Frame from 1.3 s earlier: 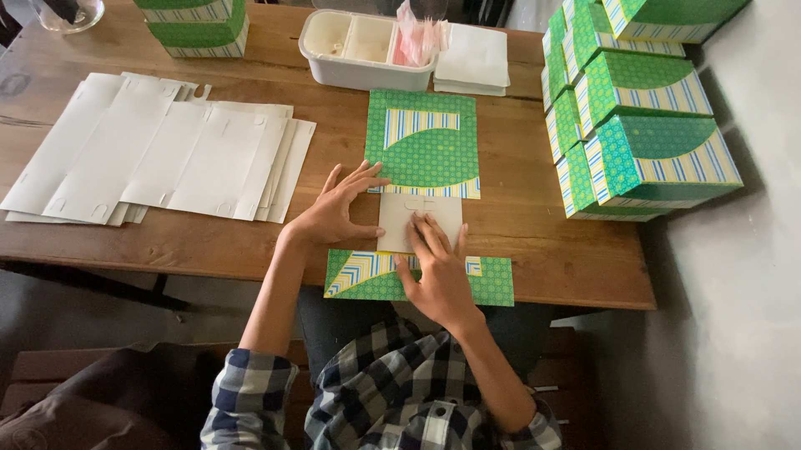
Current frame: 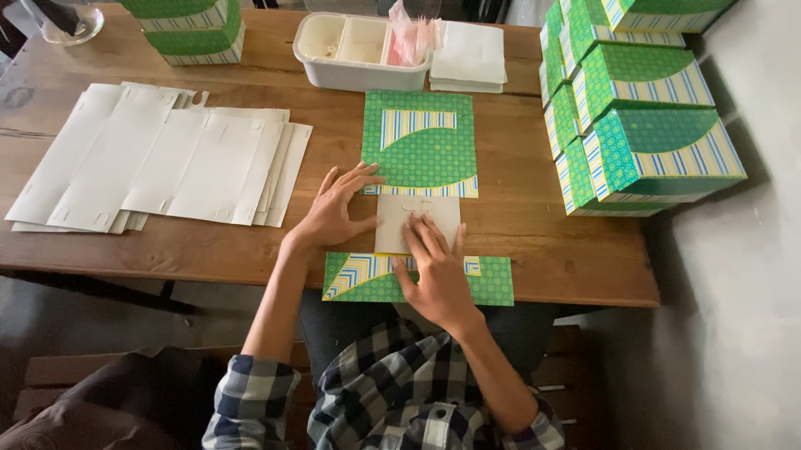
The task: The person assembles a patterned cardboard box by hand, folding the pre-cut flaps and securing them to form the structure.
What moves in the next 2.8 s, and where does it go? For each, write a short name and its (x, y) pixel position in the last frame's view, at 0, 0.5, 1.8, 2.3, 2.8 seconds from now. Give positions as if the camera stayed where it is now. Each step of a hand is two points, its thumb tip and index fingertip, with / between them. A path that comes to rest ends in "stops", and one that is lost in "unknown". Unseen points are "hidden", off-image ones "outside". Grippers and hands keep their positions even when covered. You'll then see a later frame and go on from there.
left hand: (383, 225)/(384, 182) (386, 250)/(388, 191) (383, 243)/(388, 196) (378, 249)/(387, 197) (376, 248)/(383, 197)
right hand: (393, 259)/(401, 228) (393, 260)/(399, 230) (392, 259)/(398, 230) (422, 253)/(434, 226) (406, 259)/(428, 219)

